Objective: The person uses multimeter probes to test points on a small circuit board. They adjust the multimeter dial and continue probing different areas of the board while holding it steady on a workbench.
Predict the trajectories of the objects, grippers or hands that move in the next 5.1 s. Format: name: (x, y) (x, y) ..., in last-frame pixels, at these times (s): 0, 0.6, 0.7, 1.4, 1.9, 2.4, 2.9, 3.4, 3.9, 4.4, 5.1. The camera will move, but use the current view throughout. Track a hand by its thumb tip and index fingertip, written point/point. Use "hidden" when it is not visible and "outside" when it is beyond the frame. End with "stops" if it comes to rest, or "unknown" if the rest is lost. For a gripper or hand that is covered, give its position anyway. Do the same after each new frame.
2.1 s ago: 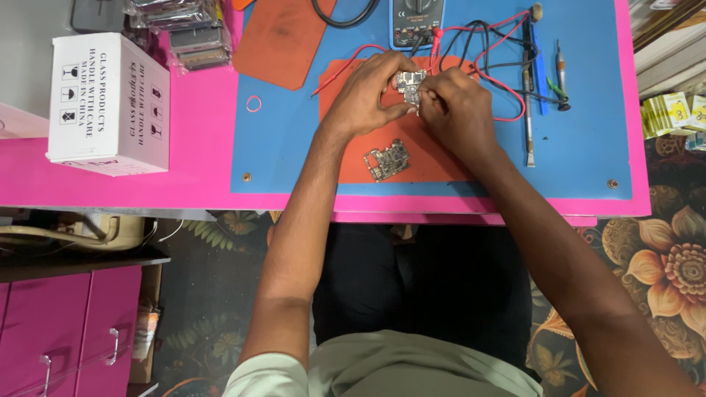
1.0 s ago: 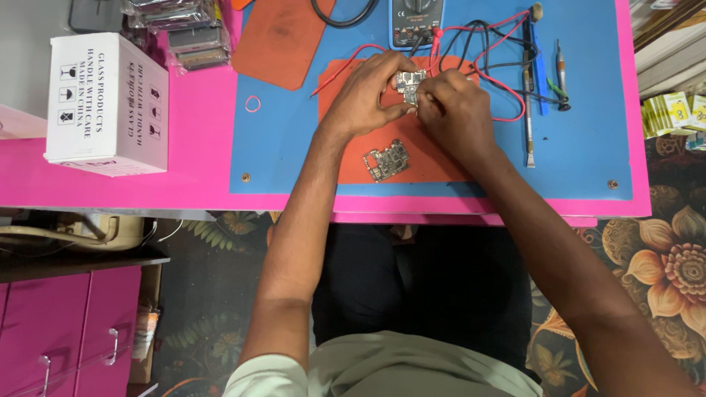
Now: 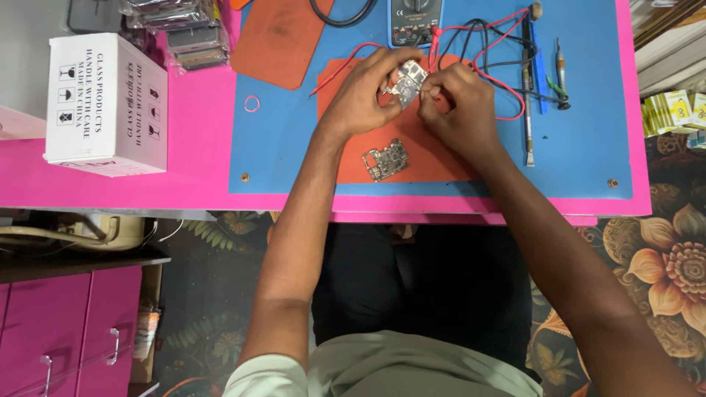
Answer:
pink drawer with green lining: (463, 219) (463, 219) (463, 219) (463, 219) (463, 219) (463, 219) (463, 219) (463, 219) (463, 219) (465, 217) (465, 256)
left hand: (397, 103)/(416, 57) (399, 106)/(410, 70) (399, 109)/(411, 77) (396, 106)/(413, 78) (395, 105)/(405, 82) (396, 105)/(404, 82) (397, 106)/(405, 81) (397, 106)/(405, 82) (400, 107)/(408, 83) (398, 102)/(407, 77) (397, 99)/(408, 77)
right hand: (427, 93)/(429, 87) (424, 96)/(428, 90) (425, 96)/(428, 90) (427, 93)/(429, 90) (423, 97)/(427, 92) (423, 99)/(425, 94) (426, 97)/(426, 92) (428, 95)/(428, 90) (428, 103)/(433, 100) (406, 236)/(407, 223) (402, 271)/(402, 257)

